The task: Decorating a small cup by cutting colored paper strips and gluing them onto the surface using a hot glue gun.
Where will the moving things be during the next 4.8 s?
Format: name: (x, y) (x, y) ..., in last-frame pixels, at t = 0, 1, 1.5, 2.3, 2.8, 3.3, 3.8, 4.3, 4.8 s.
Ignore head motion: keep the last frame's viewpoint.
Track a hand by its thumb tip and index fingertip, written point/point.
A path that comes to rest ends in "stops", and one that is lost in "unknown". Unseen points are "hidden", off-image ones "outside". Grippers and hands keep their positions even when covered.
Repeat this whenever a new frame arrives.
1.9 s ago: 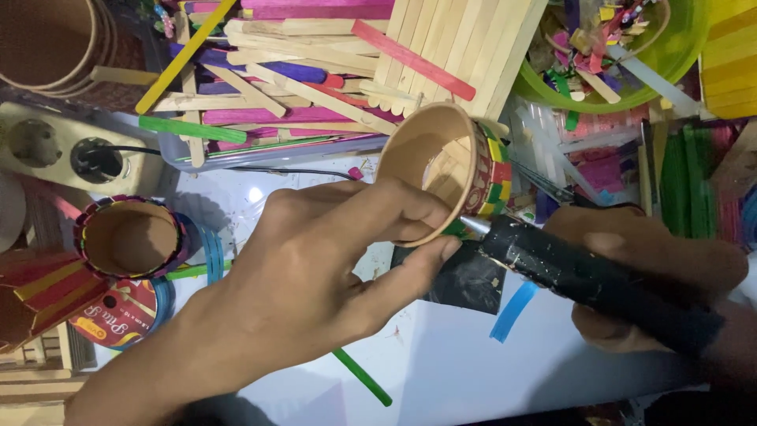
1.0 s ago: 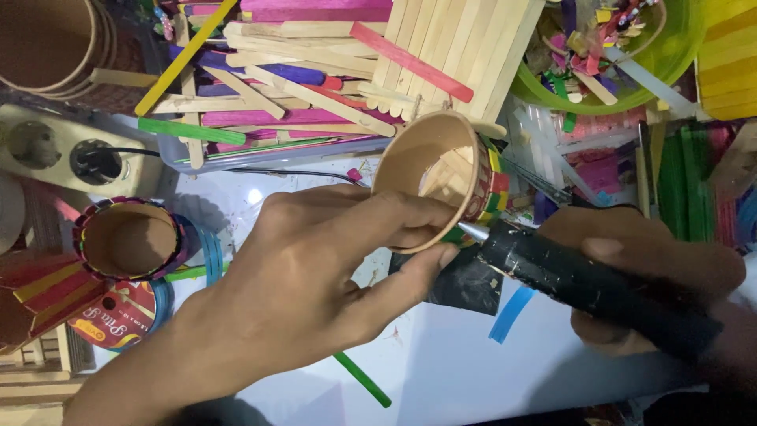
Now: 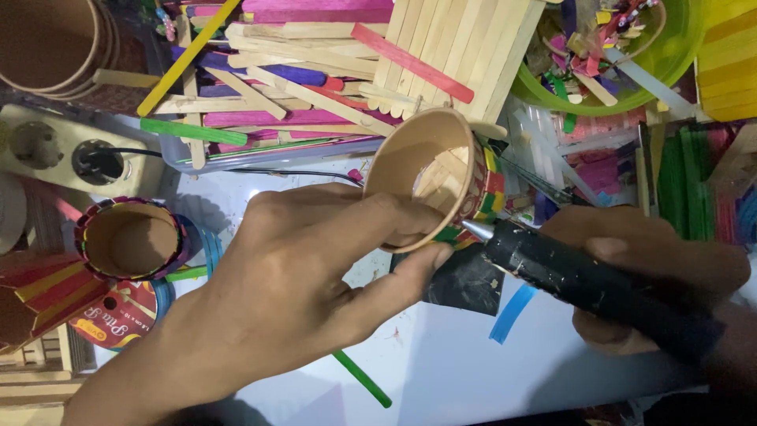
paper cup with colored mosaic tiles: (433, 180) (396, 125) (386, 109) (429, 161) (423, 162) (429, 180) (430, 202) stops
black hot glue gun: (580, 282) (579, 287) (409, 307) (420, 313) stops
small red tile piece: hidden (476, 166) (476, 166) hidden hidden hidden hidden hidden (453, 240)
left hand: (438, 252)/(427, 235) (402, 208)/(391, 179) (389, 193)/(373, 178) (384, 207)/(420, 188) (378, 209)/(411, 196) (383, 224)/(433, 202) (393, 241)/(442, 213) (394, 244)/(438, 227) (390, 237)/(433, 226)
right hand: (589, 243)/(557, 280) (574, 277)/(529, 267) (441, 342)/(413, 304) (510, 181)/(496, 165) (551, 288)/(520, 251) (498, 270)/(466, 233) (494, 253)/(451, 232) (484, 260)/(450, 233) (486, 215)/(446, 240)

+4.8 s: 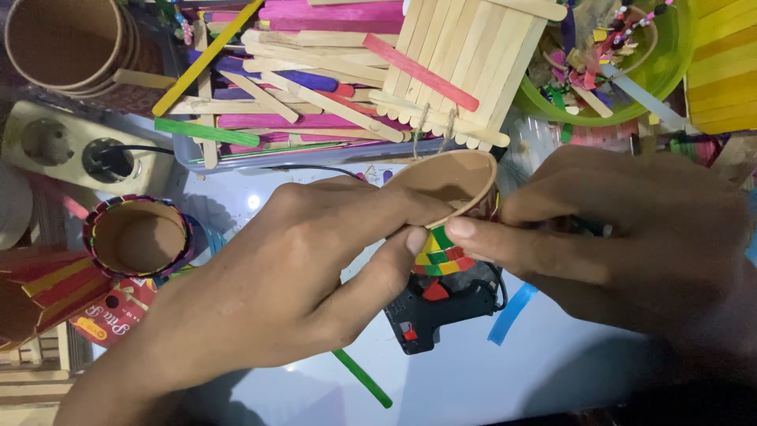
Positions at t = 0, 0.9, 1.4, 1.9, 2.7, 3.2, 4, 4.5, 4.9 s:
left hand: (406, 236)/(445, 227) (414, 243)/(459, 228) (421, 247)/(455, 234) (420, 247)/(450, 232) (426, 250)/(452, 239) (430, 250)/(443, 248) (429, 245)/(439, 245) (426, 242)/(441, 239) (431, 246)/(452, 232)
right hand: (493, 218)/(457, 240) (498, 253)/(480, 230) (489, 239)/(468, 235) (508, 230)/(500, 201) (465, 239)/(462, 228) (468, 251)/(464, 239) (463, 243)/(459, 235) (446, 247)/(456, 227) (453, 237)/(461, 227)

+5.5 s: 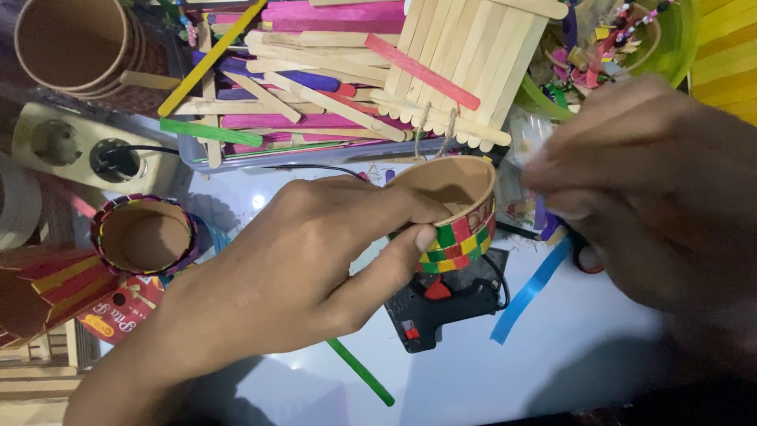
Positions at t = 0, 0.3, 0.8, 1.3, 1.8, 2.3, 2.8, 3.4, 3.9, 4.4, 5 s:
paper cup with colored mosaic tiles: (445, 212) (443, 208) (443, 200) (444, 195) (450, 178) (457, 170) (454, 169) (455, 182) (477, 198) (473, 206) (459, 204)
small red tile piece: (461, 230) (462, 222) (459, 213) (455, 210) (478, 192) (480, 187) (478, 182) (484, 194) (459, 214) (442, 236) (435, 237)
left hand: (419, 238)/(442, 223) (420, 235)/(441, 225) (418, 229)/(442, 224) (417, 227)/(439, 220) (438, 247)/(471, 207) (435, 236)/(468, 194) (439, 233)/(474, 187) (438, 238)/(474, 181) (409, 207)/(436, 205) (442, 251)/(433, 236) (439, 249)/(428, 238)
right hand: (563, 187)/(529, 173) (493, 246)/(499, 224) (462, 266)/(464, 235) (456, 258)/(464, 234) (503, 211)/(483, 202) (496, 220)/(500, 184) (499, 210)/(494, 192) (505, 243)/(525, 239) (510, 291)/(537, 126) (518, 255)/(495, 173) (509, 248)/(482, 181)

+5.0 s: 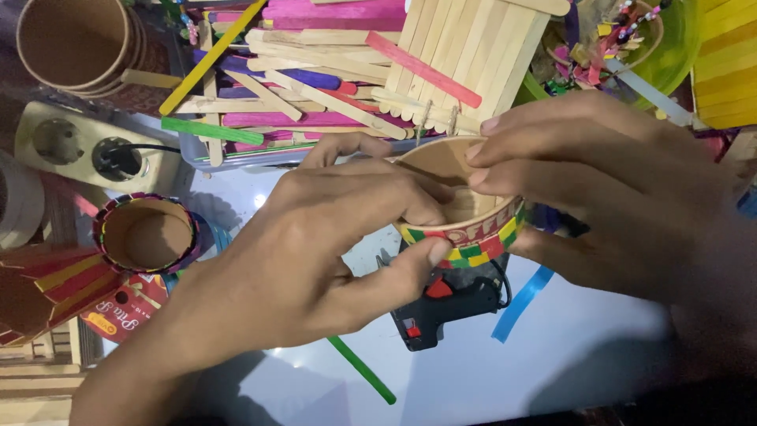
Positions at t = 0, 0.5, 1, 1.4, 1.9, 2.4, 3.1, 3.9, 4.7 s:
paper cup with colored mosaic tiles: (459, 202) (449, 187) (442, 215) (456, 202) (430, 191) (454, 185) (345, 198) (322, 202) hidden
red craft stick: (423, 69) (423, 69) (423, 69) (423, 69) (423, 69) (423, 69) (423, 69) (416, 77) (395, 148)
small red tile piece: (435, 235) (442, 220) (448, 207) (452, 197) (452, 196) (503, 189) hidden hidden hidden
left hand: (440, 248)/(428, 236) (424, 226)/(429, 216) (424, 228)/(466, 186) (439, 246)/(450, 157) (440, 252)/(455, 168) (432, 248)/(451, 165) (330, 265)/(336, 187) (281, 235)/(312, 213) (386, 190)/(373, 129)
right hand: (509, 246)/(483, 180) (528, 208)/(497, 96) (504, 270)/(499, 152) (533, 204)/(504, 136) (471, 250)/(504, 148) (509, 220)/(543, 164) (482, 134)/(489, 118) (474, 125)/(471, 98) (483, 172)/(488, 169)

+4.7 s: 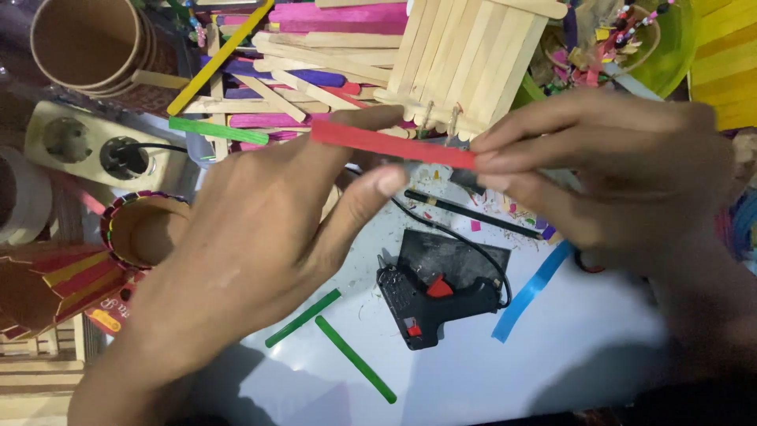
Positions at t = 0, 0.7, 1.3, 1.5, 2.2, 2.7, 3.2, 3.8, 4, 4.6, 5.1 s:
red craft stick: (400, 144) (384, 154) (393, 164) (386, 152) (439, 198) (410, 207) (358, 165) (322, 152) (355, 152) (389, 193) (468, 230)
small yellow tile piece: (485, 162) (485, 162) (479, 172) (477, 175) (467, 190) (420, 148) (371, 105) (303, 89) (351, 110) (402, 172) (463, 228)
green craft stick: (303, 318) (303, 318) (303, 318) (303, 318) (303, 318) (303, 318) (294, 319) (393, 288) (482, 197) (447, 177) (447, 177)
left hand: (389, 188)/(377, 129) (389, 164)/(409, 169) (399, 174)/(410, 159) (414, 186)/(370, 191) (433, 200)/(441, 172) (413, 193)/(421, 205) (369, 208)/(369, 219) (338, 238)/(332, 241) (365, 232)/(355, 234) (412, 195)/(393, 192) (455, 239)/(449, 246)
right hand: (485, 171)/(489, 168) (541, 221)/(506, 186) (496, 166)/(501, 157) (507, 203)/(496, 185) (469, 203)/(463, 167) (457, 227)/(418, 215) (333, 311)/(341, 310) (426, 287)/(431, 289) (540, 213)/(529, 204) (582, 210)/(566, 174) (525, 275)/(496, 235)

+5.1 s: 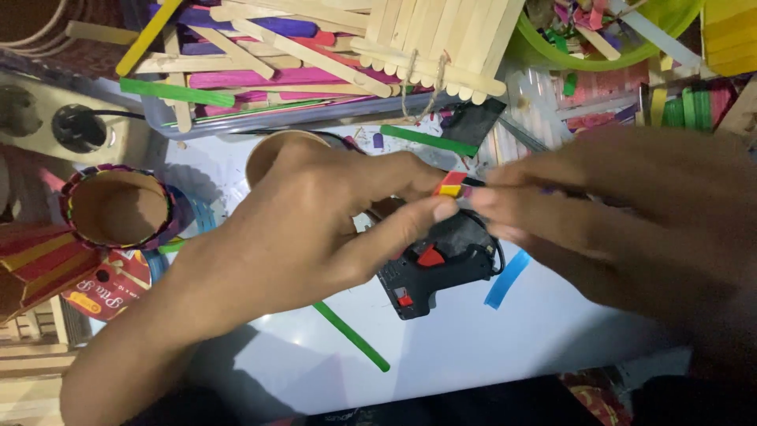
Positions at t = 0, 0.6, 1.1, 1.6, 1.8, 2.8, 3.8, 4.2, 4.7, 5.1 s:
red craft stick: (448, 187) (450, 216) (450, 240) (461, 261) (462, 256) (464, 256) (464, 252) (462, 258) (476, 249) (479, 264)
small yellow tile piece: (450, 191) (456, 196) (463, 201) (467, 226) (465, 216) (467, 219) (463, 215) (456, 218) (471, 217) hidden
left hand: (439, 202)/(434, 211) (446, 200)/(469, 199) (453, 216)/(474, 188) (455, 237)/(468, 221) (454, 230)/(470, 204) (456, 236)/(475, 200) (458, 233)/(475, 201) (456, 236)/(471, 208) (464, 243)/(476, 204) (469, 263)/(492, 224)
right hand: (517, 240)/(486, 197) (461, 215)/(462, 193) (486, 212)/(469, 198) (473, 247)/(476, 214) (469, 234)/(484, 205) (480, 235)/(469, 200) (468, 231)/(470, 196) (501, 234)/(469, 230) (502, 233)/(479, 230) (488, 248)/(475, 233)

